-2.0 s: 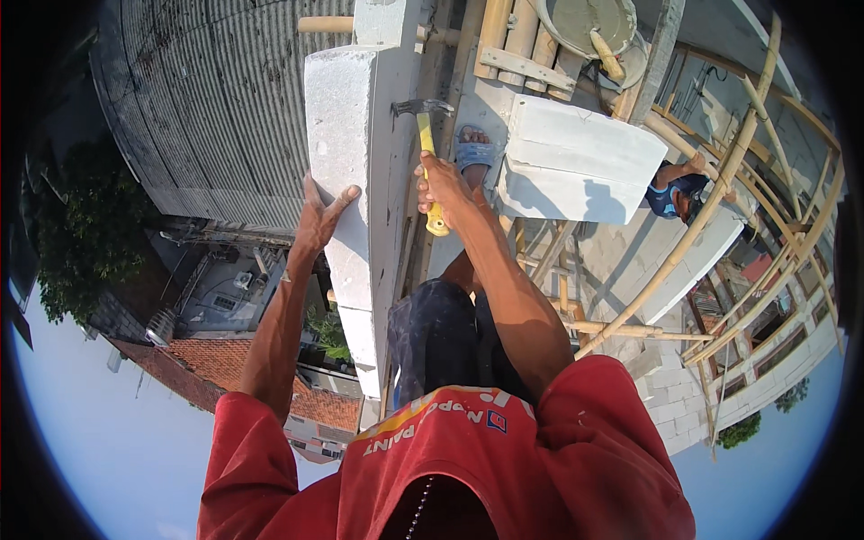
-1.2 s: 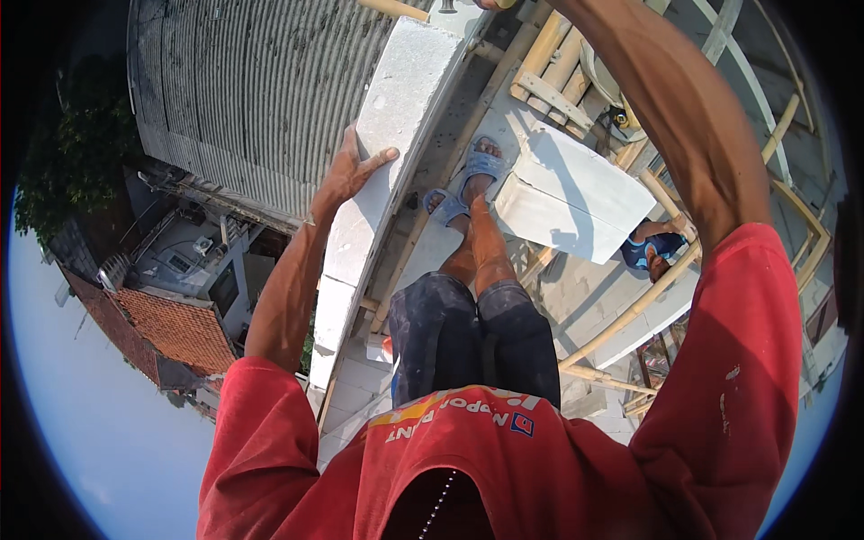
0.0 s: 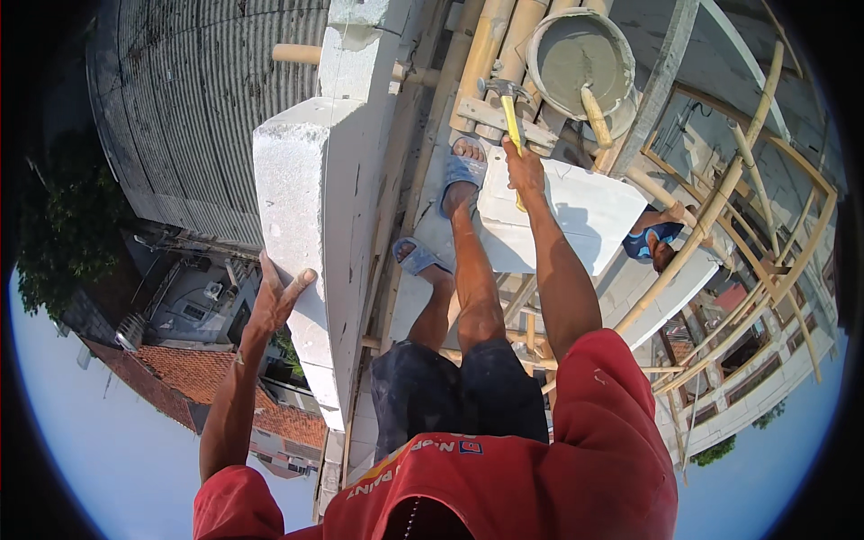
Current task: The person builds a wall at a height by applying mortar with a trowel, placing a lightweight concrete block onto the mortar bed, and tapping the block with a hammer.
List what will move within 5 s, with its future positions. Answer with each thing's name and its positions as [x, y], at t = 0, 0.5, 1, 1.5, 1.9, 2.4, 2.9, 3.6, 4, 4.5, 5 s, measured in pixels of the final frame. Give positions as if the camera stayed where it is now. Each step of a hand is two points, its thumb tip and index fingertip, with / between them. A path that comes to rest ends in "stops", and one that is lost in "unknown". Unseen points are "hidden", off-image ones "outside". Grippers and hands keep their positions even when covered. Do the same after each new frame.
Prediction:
wooden-handled mortar trowel: [587, 94] [587, 94] [595, 92] [624, 152] [635, 153] [618, 177] [606, 133] [383, 327] [358, 346] [348, 378] [364, 309]
left hand: [313, 273]/[275, 243] [313, 281]/[271, 250] [312, 275]/[274, 247] [308, 275]/[273, 247] [303, 278]/[274, 250] [303, 277]/[275, 252] [298, 277]/[264, 249] [296, 265]/[291, 231] [296, 242]/[297, 216] [287, 238]/[288, 210] [300, 232]/[300, 206]
right hand: [504, 139]/[509, 163] [546, 136]/[564, 128] [600, 119]/[614, 121] [640, 197]/[647, 176] [640, 196]/[639, 195] [630, 209]/[622, 220] [585, 168]/[606, 161] [382, 339]/[377, 344] [352, 363]/[346, 365] [349, 396]/[341, 398] [363, 319]/[358, 330]

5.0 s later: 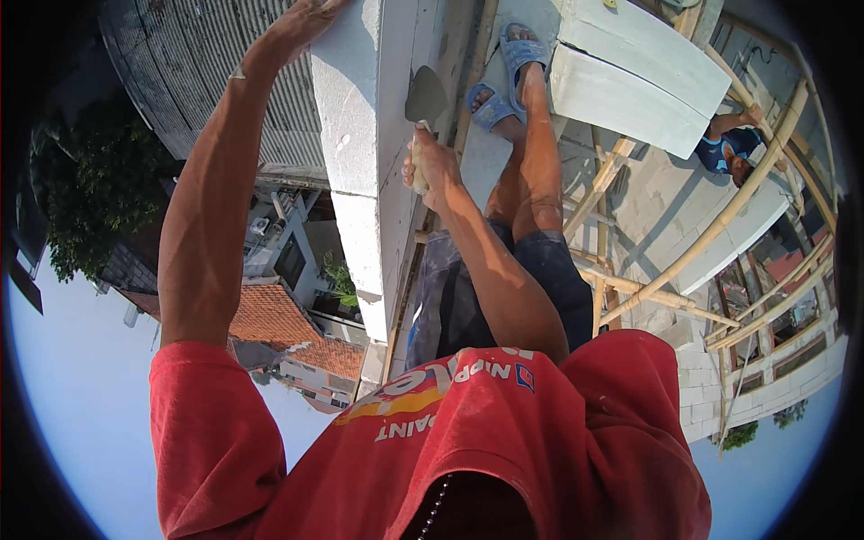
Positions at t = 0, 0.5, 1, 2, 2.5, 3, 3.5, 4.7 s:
wooden-handled mortar trowel: [424, 119] [494, 117] [379, 184] [326, 85] [320, 105] [303, 143] [365, 46] [393, 192]
left hand: [345, 8]/outside [315, 38]/[298, 29] [372, 203]/[354, 201] unknown
right hand: [422, 125]/[413, 149] [524, 170]/[501, 168] [428, 212]/[400, 172] [331, 78]/[372, 79] [311, 99]/[323, 71] [271, 132]/[297, 96] [397, 49]/[434, 46] [426, 242]/[437, 217]

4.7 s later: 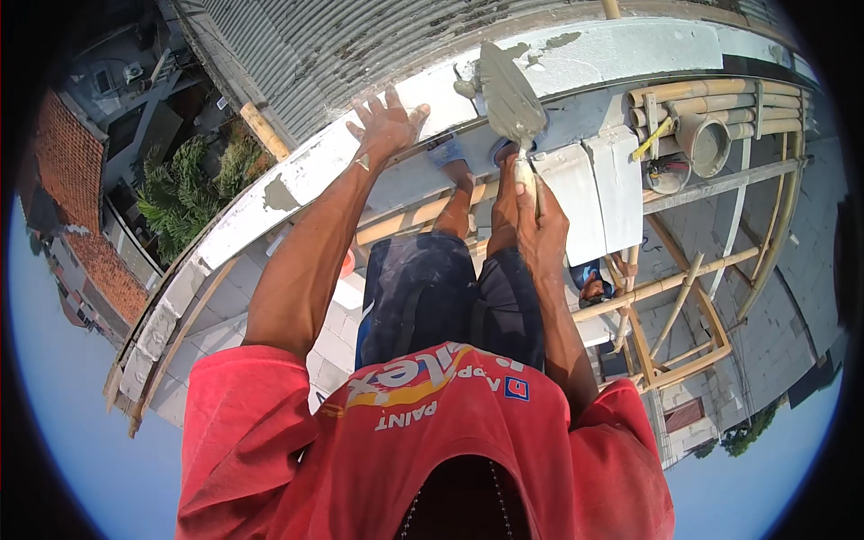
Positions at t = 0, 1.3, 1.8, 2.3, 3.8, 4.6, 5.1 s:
wooden-handled mortar trowel: [521, 132] [392, 184] [552, 191] [506, 176] [531, 172] [642, 131] [640, 154]
left hand: [427, 110]/[386, 90] [358, 82]/[353, 86] [541, 43]/[529, 0] [545, 52]/outside [548, 57]/[617, 54] [555, 54]/[606, 53] [535, 63]/[598, 49]
right hand: [515, 189]/[522, 179] [394, 226]/[388, 236] [545, 189]/[526, 179] [510, 128]/[497, 132] [524, 130]/[510, 129] [632, 93]/[616, 95] [626, 156]/[620, 162]

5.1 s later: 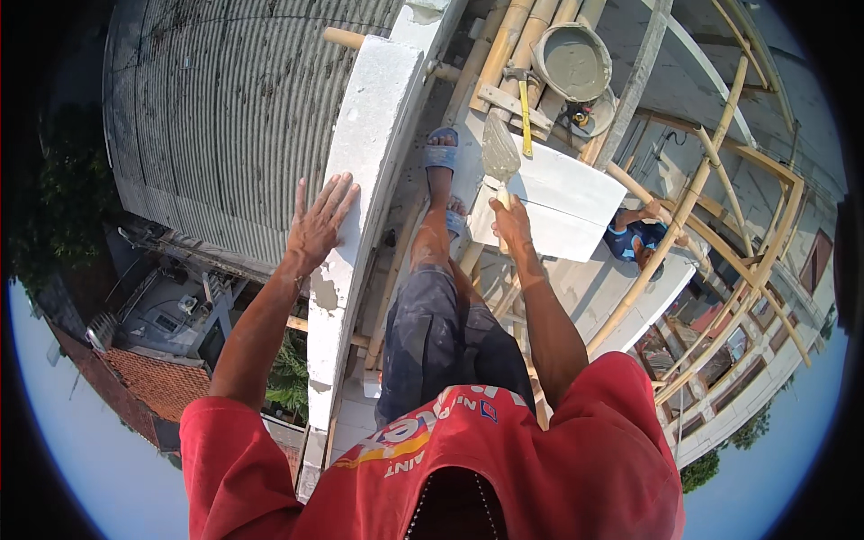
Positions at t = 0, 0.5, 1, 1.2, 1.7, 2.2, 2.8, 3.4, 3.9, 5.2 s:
wooden-handled mortar trowel: [502, 175] [421, 143] [571, 97] [602, 91] [588, 111] [565, 88] [460, 35] [435, 16] outside [516, 19]
left hand: [341, 247]/[357, 188] [337, 255]/[353, 202] [333, 261]/[344, 215] [333, 262]/[343, 216] [346, 218]/[337, 163] [343, 216]/[340, 153] unknown
right hand: [487, 197]/[494, 200] [406, 149]/[410, 161] [568, 113]/[567, 123] [594, 96]/[602, 107] [584, 121]/[581, 129] [565, 106]/[553, 108] [496, 50]/[484, 31] [474, 31]/[456, 16] [517, 24]/[518, 12] [537, 44]/[533, 25]

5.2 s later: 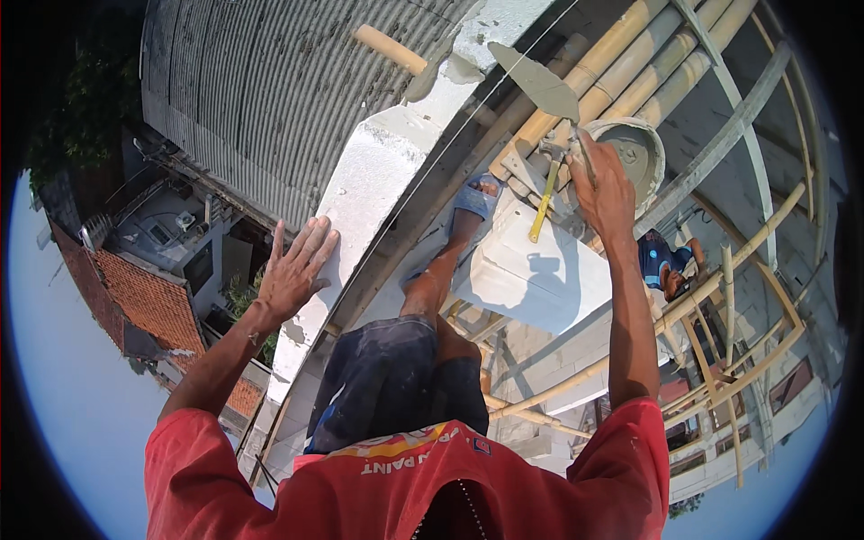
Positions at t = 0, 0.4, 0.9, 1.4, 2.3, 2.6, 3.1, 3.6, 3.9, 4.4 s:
wooden-handled mortar trowel: [570, 116] [530, 40] outside [655, 73] [606, 216] [520, 165] [467, 110] [501, 181] [490, 112] [536, 209]
right hand: [580, 161]/[587, 132] [572, 81]/[557, 46] outside [628, 98]/[637, 94] [598, 234]/[583, 229] [513, 196]/[503, 191] [467, 134]/[482, 116] [495, 200]/[504, 188] [499, 130]/[485, 139] [542, 214]/[528, 224]

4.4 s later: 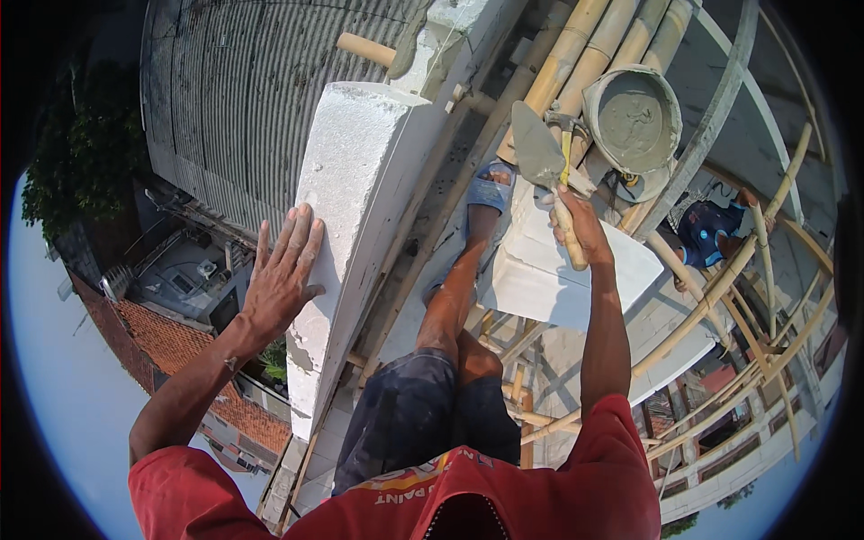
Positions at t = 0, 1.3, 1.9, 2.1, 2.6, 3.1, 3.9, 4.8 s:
wooden-handled mortar trowel: [551, 181] outside [537, 13] [525, 51] [520, 53] [534, 141] [520, 88] [646, 175]
left hand: [316, 294]/[317, 221] [317, 303]/[315, 244] [319, 305]/[320, 248] [317, 304]/[317, 242] unknown
right hand: [559, 185]/[545, 201] [565, 21]/[555, 11] [529, 34]/[538, 29] [522, 76]/[528, 63] [526, 70]/[507, 71] [543, 140]/[538, 156] [523, 116]/[530, 100] [637, 182]/[625, 192]

